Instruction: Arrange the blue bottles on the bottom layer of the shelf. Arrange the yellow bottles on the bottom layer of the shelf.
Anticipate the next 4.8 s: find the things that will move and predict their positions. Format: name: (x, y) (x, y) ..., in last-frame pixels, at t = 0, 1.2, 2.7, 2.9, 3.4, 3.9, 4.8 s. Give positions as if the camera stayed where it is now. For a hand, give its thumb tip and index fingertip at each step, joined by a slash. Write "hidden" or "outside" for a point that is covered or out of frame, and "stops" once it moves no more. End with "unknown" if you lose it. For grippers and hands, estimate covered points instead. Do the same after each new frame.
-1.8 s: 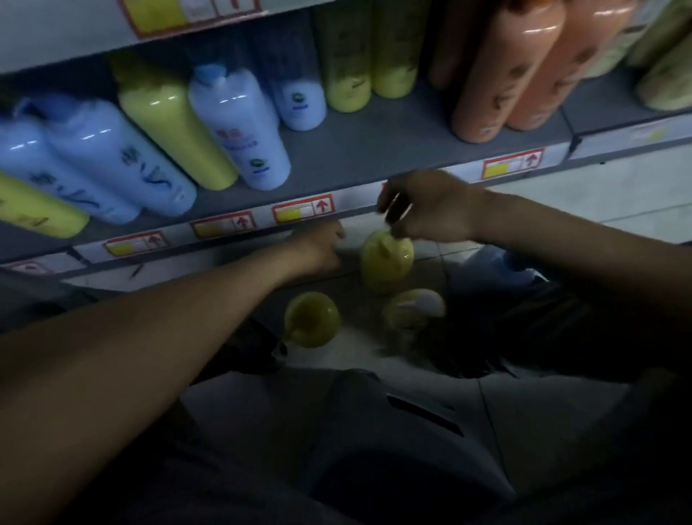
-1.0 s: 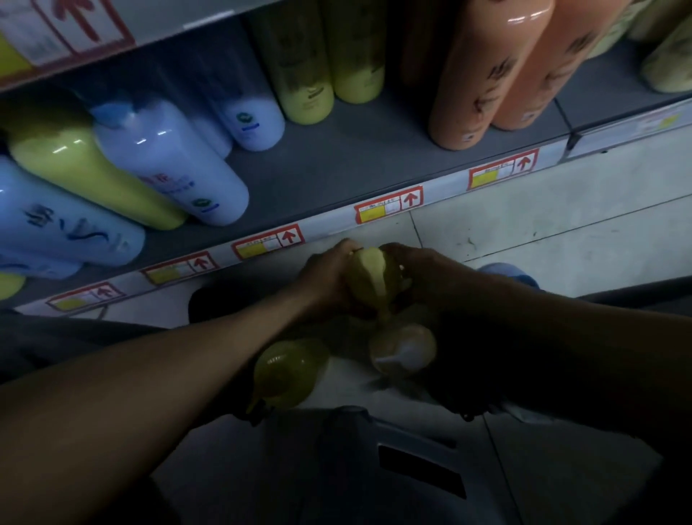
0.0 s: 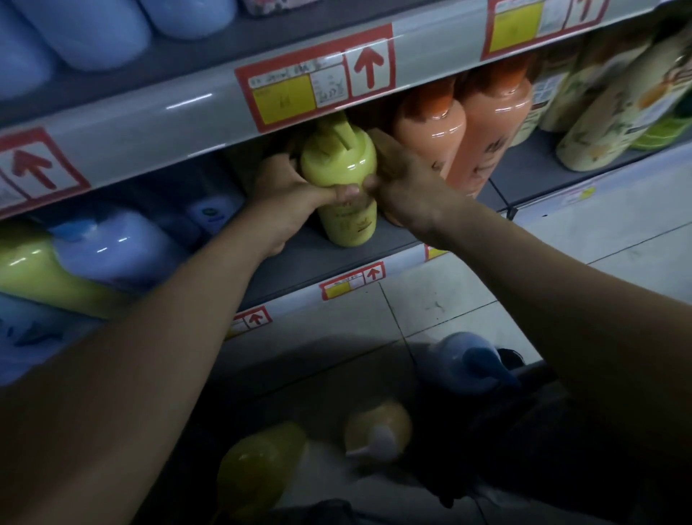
cream bottle with white pump: (377, 433) (375, 430) (560, 157) (555, 139) (531, 138) stops
blue pump bottle with red lettering: (463, 364) (463, 364) (463, 364) (463, 364) (463, 364) (463, 364) (454, 337)
left hand: (362, 190)/(335, 154) (374, 465)/(368, 395) (640, 133)/(616, 92) (628, 112)/(607, 76) (592, 106)/(578, 67) (581, 163)/(576, 127) (462, 366)/(443, 324)
right hand: (360, 185)/(360, 141) (376, 452)/(365, 405) (660, 131)/(634, 103) (645, 108)/(640, 71) (620, 91)/(625, 47) (638, 121)/(642, 106) (479, 368)/(466, 336)

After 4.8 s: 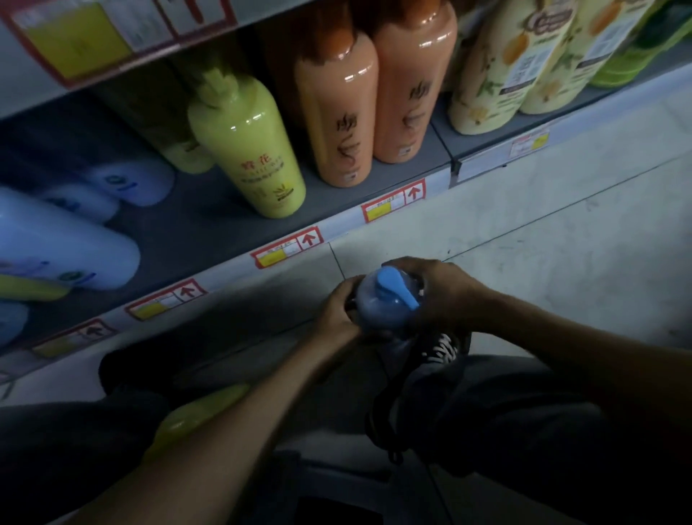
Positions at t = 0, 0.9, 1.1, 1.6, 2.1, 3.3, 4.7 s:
blue pump bottle with red lettering: (387, 301) (20, 450) (74, 375) (86, 205) (99, 216) (78, 212) (78, 212)
blue pump bottle with red lettering: (59, 244) (59, 244) (59, 244) (59, 244) (32, 238) outside outside
yellow bottle with black lettering: (30, 288) (30, 288) (30, 288) (30, 288) (30, 288) (30, 288) outside
left hand: (392, 329)/(378, 288) outside/(1, 370) (59, 402)/(34, 321) (90, 229)/(37, 170) outside (21, 411)/(29, 393) outside
right hand: (410, 331)/(401, 300) outside (79, 427)/(62, 303) (114, 257)/(71, 157) (109, 276)/(117, 173) (86, 383)/(98, 361) outside

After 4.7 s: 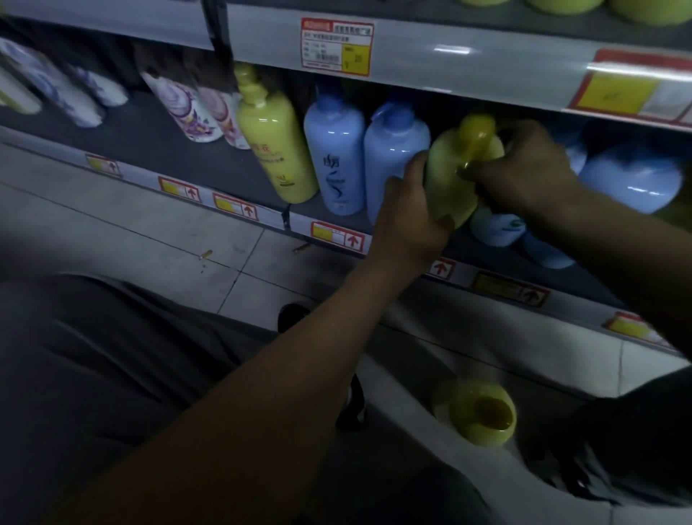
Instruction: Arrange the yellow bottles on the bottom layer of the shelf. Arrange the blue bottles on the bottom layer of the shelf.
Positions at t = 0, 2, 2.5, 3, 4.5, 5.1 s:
blue pump bottle with red lettering: (503, 220) (503, 220) (503, 220) (541, 189) (533, 175) (533, 175)
yellow bottle with black lettering: (460, 173) (394, 370) stops
right hand: (461, 168)/(477, 147) (410, 381)/(405, 340) (589, 263)/(633, 248) (581, 211)/(650, 170) (531, 250)/(544, 223) (388, 176)/(406, 128)

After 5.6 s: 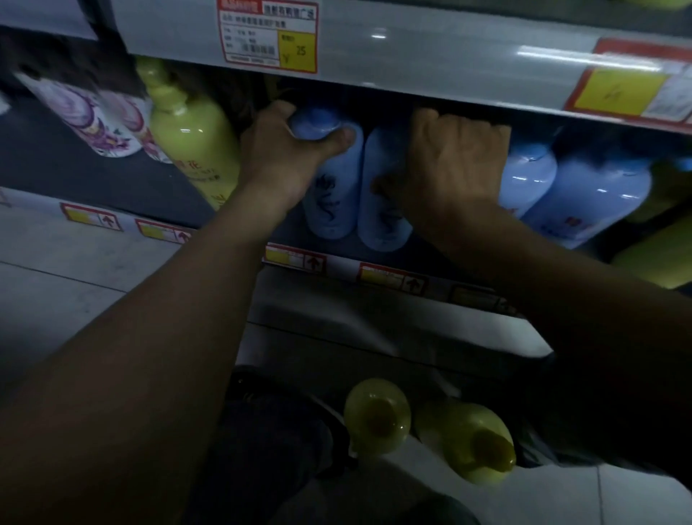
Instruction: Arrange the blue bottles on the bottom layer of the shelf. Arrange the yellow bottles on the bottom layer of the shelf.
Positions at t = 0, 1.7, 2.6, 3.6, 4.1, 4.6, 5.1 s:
yellow bottle with black lettering: (468, 438) (468, 438) (468, 438) (468, 438) (468, 438) (464, 440) (498, 422)
blue bottle with black lettering: (329, 176) (355, 164) stops
blue bottle with black lettering: (386, 189) (424, 180) stops
yellow pump bottle with red lettering: (198, 146) (221, 168) (600, 304) (616, 232) (633, 215) (621, 240) (621, 240)
left hand: (360, 125)/(324, 120) (210, 187)/(170, 160) (670, 413)/(675, 273) (672, 253)/outside (675, 261)/outside (456, 456)/(463, 408) (490, 422)/(503, 386)
right hand: (379, 173)/(418, 121) (204, 202)/(221, 127) outside outside outside (505, 491)/(462, 398) (513, 444)/(491, 377)

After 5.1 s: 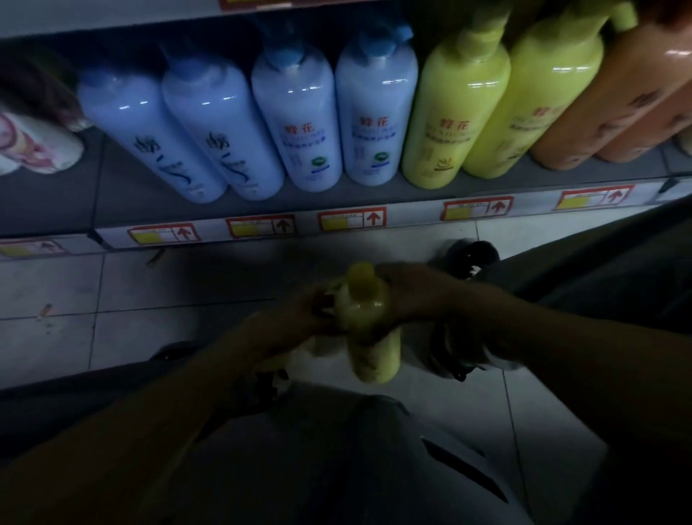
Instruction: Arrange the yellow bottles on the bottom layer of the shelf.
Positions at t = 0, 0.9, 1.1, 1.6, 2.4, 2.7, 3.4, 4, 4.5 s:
yellow bottle with black lettering: (276, 360) (276, 360) (276, 360) (276, 360) (276, 360) (276, 360) (272, 345) (243, 312) (40, 326)
yellow bottle with black lettering: (369, 323) (19, 305) (29, 244) (34, 167) (63, 146) (63, 137) stops
left hand: (349, 325)/(360, 292) outside outside outside (42, 156)/(17, 95) (77, 238)/(26, 155) (283, 386)/(244, 330) (239, 326)/(228, 290) outside/(20, 283)
right hand: (366, 336)/(358, 287) outside outside (29, 182)/outside (19, 150)/(45, 98) (131, 222)/(83, 153) (289, 379)/(259, 305) (232, 331)/(227, 269) outside/(12, 216)

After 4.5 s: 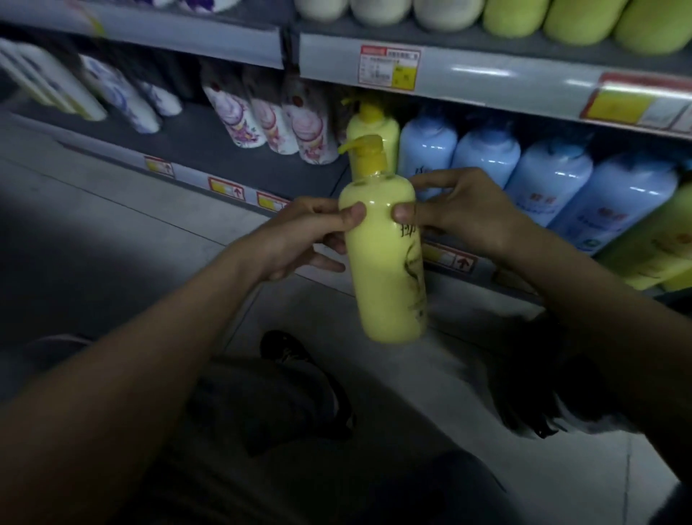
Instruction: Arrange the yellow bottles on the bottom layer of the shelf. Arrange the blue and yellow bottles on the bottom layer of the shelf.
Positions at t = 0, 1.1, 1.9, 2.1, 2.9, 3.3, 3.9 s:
yellow bottle with black lettering: (384, 254) (292, 144) (301, 137) (305, 140) (328, 146) (328, 145) (330, 133)
yellow bottle with black lettering: (373, 128) (373, 128) (373, 128) (373, 128) (362, 153) (360, 144) (367, 131)
blue bottle with black lettering: (426, 149) (426, 149) (426, 149) (426, 149) (426, 149) (426, 149) (426, 168)
blue bottle with black lettering: (484, 157) (484, 157) (484, 157) (484, 157) (484, 157) (484, 157) (472, 180)
left hand: (370, 212)/(368, 226) (270, 132)/(283, 107) (309, 134)/(303, 105) (320, 122)/(297, 94) (333, 111)/(313, 99) (332, 126)/(318, 101) (423, 160)/(439, 121)
right hand: (395, 216)/(392, 189) (266, 138)/(305, 104) (305, 156)/(311, 133) (359, 153)/(369, 120) (356, 144)/(392, 109) (361, 162)/(377, 129) (478, 179)/(491, 117)

